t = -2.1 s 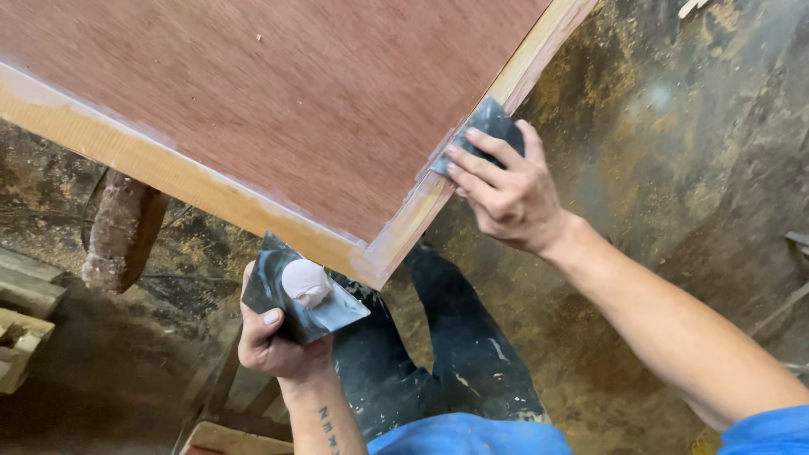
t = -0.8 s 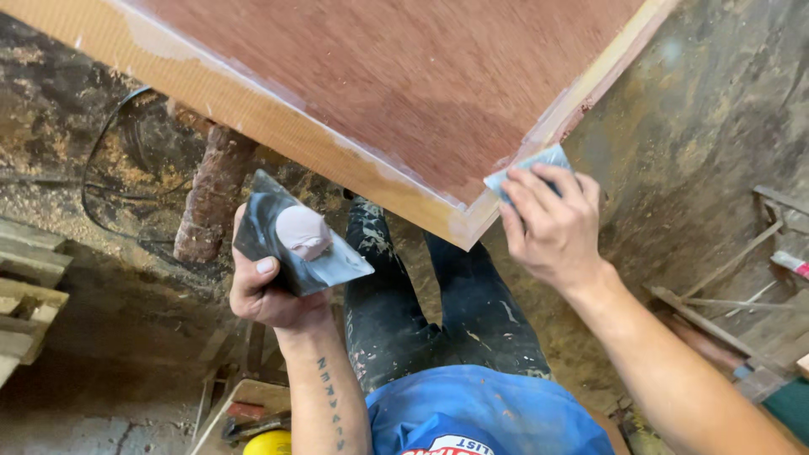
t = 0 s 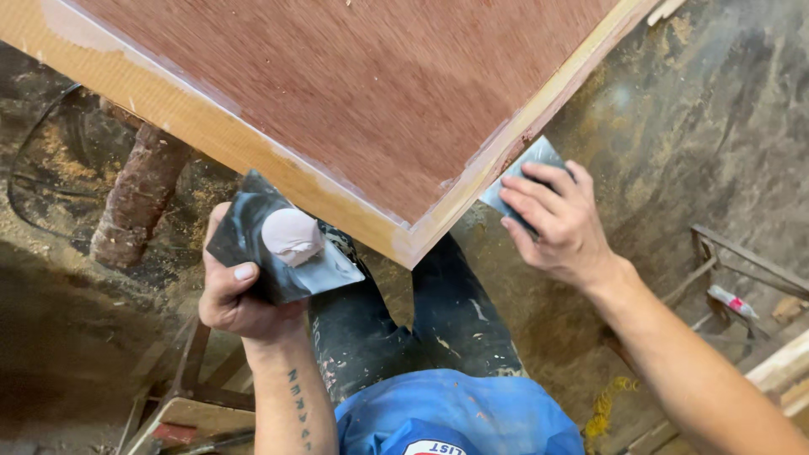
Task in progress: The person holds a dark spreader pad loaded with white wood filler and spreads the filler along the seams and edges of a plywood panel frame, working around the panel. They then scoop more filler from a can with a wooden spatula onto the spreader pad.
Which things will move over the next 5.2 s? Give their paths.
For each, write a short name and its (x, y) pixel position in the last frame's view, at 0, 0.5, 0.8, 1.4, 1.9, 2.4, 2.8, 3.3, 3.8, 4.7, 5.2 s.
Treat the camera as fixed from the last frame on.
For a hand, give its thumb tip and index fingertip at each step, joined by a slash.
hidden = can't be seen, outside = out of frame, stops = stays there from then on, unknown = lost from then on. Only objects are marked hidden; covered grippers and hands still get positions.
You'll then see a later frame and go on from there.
large dark metal spreader plate with filler blob: (281, 245) (389, 229) (370, 181) (305, 74) (473, 226) (538, 278) (628, 272) (739, 316) (642, 231) outside outside
small metal putty scraper: (527, 185) (521, 127) (561, 118) (466, 216) (530, 349) (712, 453) (761, 430) outside (803, 279) (567, 75) (580, 52)
left hand: (241, 271)/(255, 221) (366, 253)/(362, 198) (340, 200)/(338, 137) (216, 65)/(260, 6) (433, 210)/(462, 181) (499, 247)/(549, 212) (610, 250)/(636, 217) (722, 293)/(747, 271) (618, 207)/(633, 196) outside outside
right hand: (509, 219)/(506, 196) (499, 176)/(499, 156) (537, 147)/(534, 123) (454, 221)/(457, 197) (543, 372)/(538, 308) outside/(699, 450) outside/(747, 431) outside (782, 319)/(790, 305) (539, 122)/(540, 96) (559, 93)/(555, 70)

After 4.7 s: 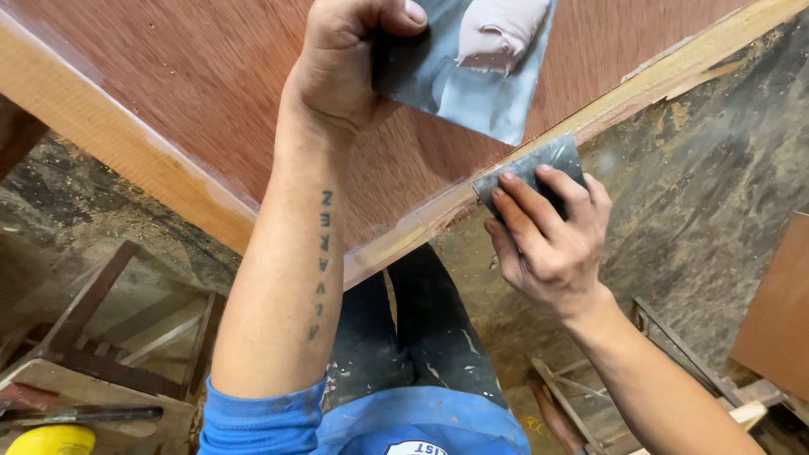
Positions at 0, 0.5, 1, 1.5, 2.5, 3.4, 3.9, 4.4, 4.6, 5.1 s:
large dark metal spreader plate with filler blob: (465, 57) (440, 51) (437, 29) (424, 32) (455, 48) (486, 28) outside (789, 62) outside outside
small metal putty scraper: (531, 179) (552, 159) (579, 133) (624, 103) (601, 136) (567, 230) outside outside outside outside
left hand: (404, 16)/(410, 22) (379, 10)/(381, 14) (374, 1)/outside (363, 8)/outside (388, 22)/outside (422, 8)/outside (624, 7)/outside (745, 118)/(688, 83) outside/(767, 169) outside
right hand: (492, 216)/(498, 192) (521, 192)/(523, 168) (548, 170)/(553, 143) (585, 145)/(594, 115) (589, 143)/(599, 118) (615, 219)/(574, 181) outside outside outside outside

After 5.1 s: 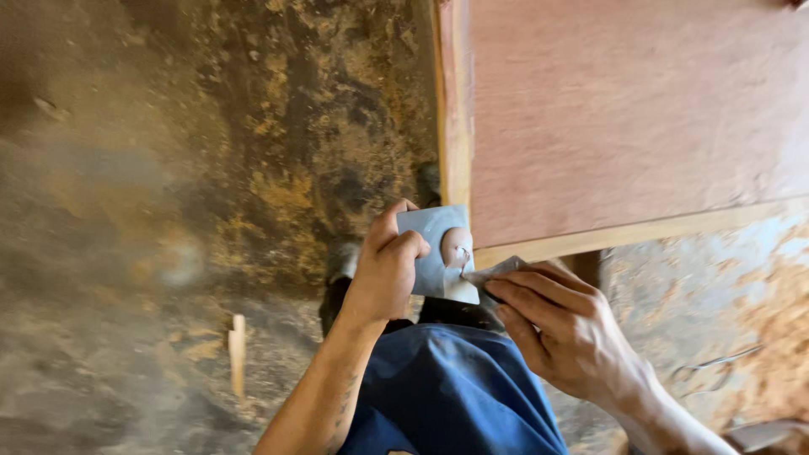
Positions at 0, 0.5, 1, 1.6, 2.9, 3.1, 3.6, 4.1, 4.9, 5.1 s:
large dark metal spreader plate with filler blob: (439, 253) (493, 158) (495, 160) (481, 185) (421, 142) (421, 142) (419, 148) (419, 161) (418, 172) (418, 170)
small metal putty scraper: (502, 278) (565, 125) (533, 147) (516, 189) (487, 44) (491, 29) (502, 4) outside outside outside
left hand: (418, 241)/(422, 225) (473, 167)/(471, 156) (477, 171)/(472, 162) (466, 192)/(464, 184) (422, 163)/(408, 157) (421, 165)/(409, 156) (419, 171)/(404, 163) (417, 183)/(402, 174) (414, 192)/(402, 186) (415, 190)/(403, 185)
right hand: (498, 304)/(494, 283) (575, 140)/(558, 133) (548, 157)/(531, 146) (532, 194)/(517, 190) (507, 87)/(485, 81) (508, 73)/(486, 69) (521, 43)/(492, 38) outside outside outside

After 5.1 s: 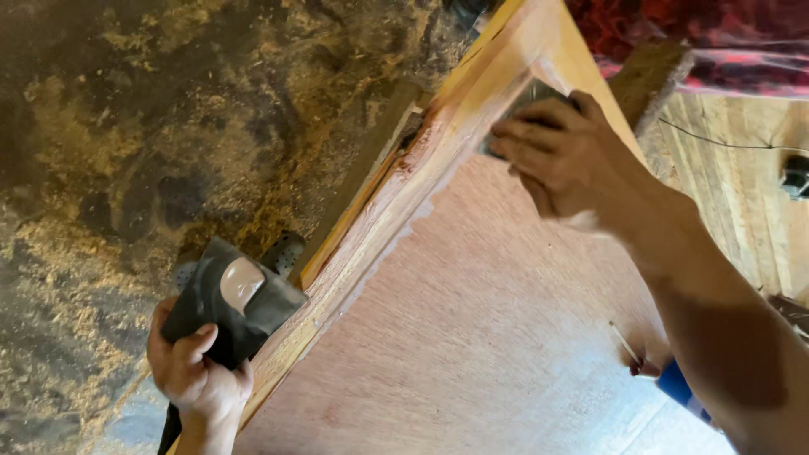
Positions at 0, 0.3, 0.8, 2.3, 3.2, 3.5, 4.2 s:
large dark metal spreader plate with filler blob: (233, 302) (234, 299) (241, 297) (143, 302) (149, 343) (131, 365) (106, 410)
small metal putty scraper: (530, 119) (532, 113) (522, 128) (401, 336) (447, 226) (349, 338) (361, 341)
left hand: (202, 331)/(195, 307) (202, 329)/(195, 302) (210, 324)/(202, 296) (97, 337)/(98, 300) (114, 384)/(110, 334) (98, 403)/(98, 369) (74, 449)/(73, 404)
right hand: (517, 168)/(497, 138) (515, 161)/(501, 132) (533, 155)/(521, 129) (395, 343)/(389, 324) (454, 226)/(446, 216) (350, 360)/(348, 339) (357, 381)/(340, 355)

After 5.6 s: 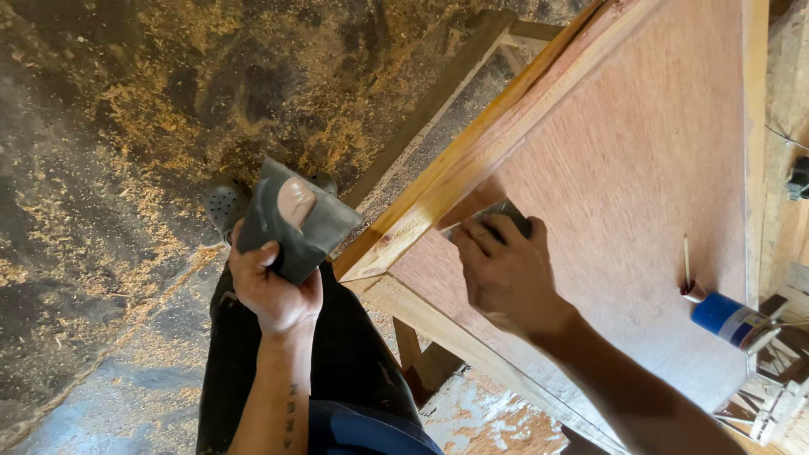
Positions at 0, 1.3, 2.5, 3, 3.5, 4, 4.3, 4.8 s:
large dark metal spreader plate with filler blob: (295, 220) (363, 241) (277, 250) (310, 235) (331, 226) stops
small metal putty scraper: (488, 222) (435, 254) (449, 242) (477, 212) (505, 190) (523, 182) (527, 180) (491, 197)
left hand: (267, 248)/(263, 215) (343, 269)/(339, 236) (253, 277)/(244, 244) (287, 270)/(272, 235) (307, 257)/(296, 223) stops
right hand: (466, 251)/(458, 226) (433, 289)/(427, 263) (432, 281)/(417, 259) (459, 253)/(441, 228) (485, 235)/(469, 212) (506, 222)/(488, 195) (512, 224)/(494, 196) (474, 243)/(460, 213)

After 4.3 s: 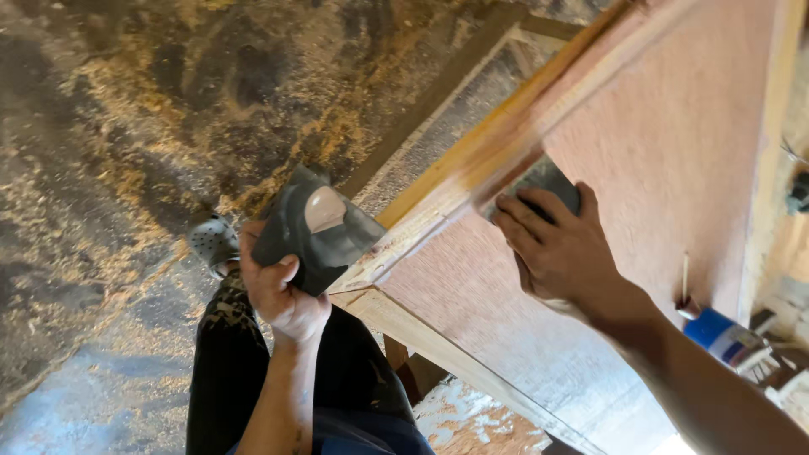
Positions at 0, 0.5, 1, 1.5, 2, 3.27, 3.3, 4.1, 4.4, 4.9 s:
large dark metal spreader plate with filler blob: (316, 230) (319, 230) (302, 232) (251, 286) (315, 420) (424, 385) (394, 394) outside outside outside
small metal putty scraper: (530, 192) (491, 209) (451, 250) (441, 295) outside outside outside outside outside outside
left hand: (284, 263)/(279, 228) (290, 261)/(285, 229) (272, 269)/(265, 233) (219, 323)/(207, 279) outside/(255, 391) unknown
right hand: (511, 237)/(494, 207) (470, 256)/(457, 224) (431, 293)/(417, 262) (417, 325)/(405, 295) outside outside outside outside outside outside

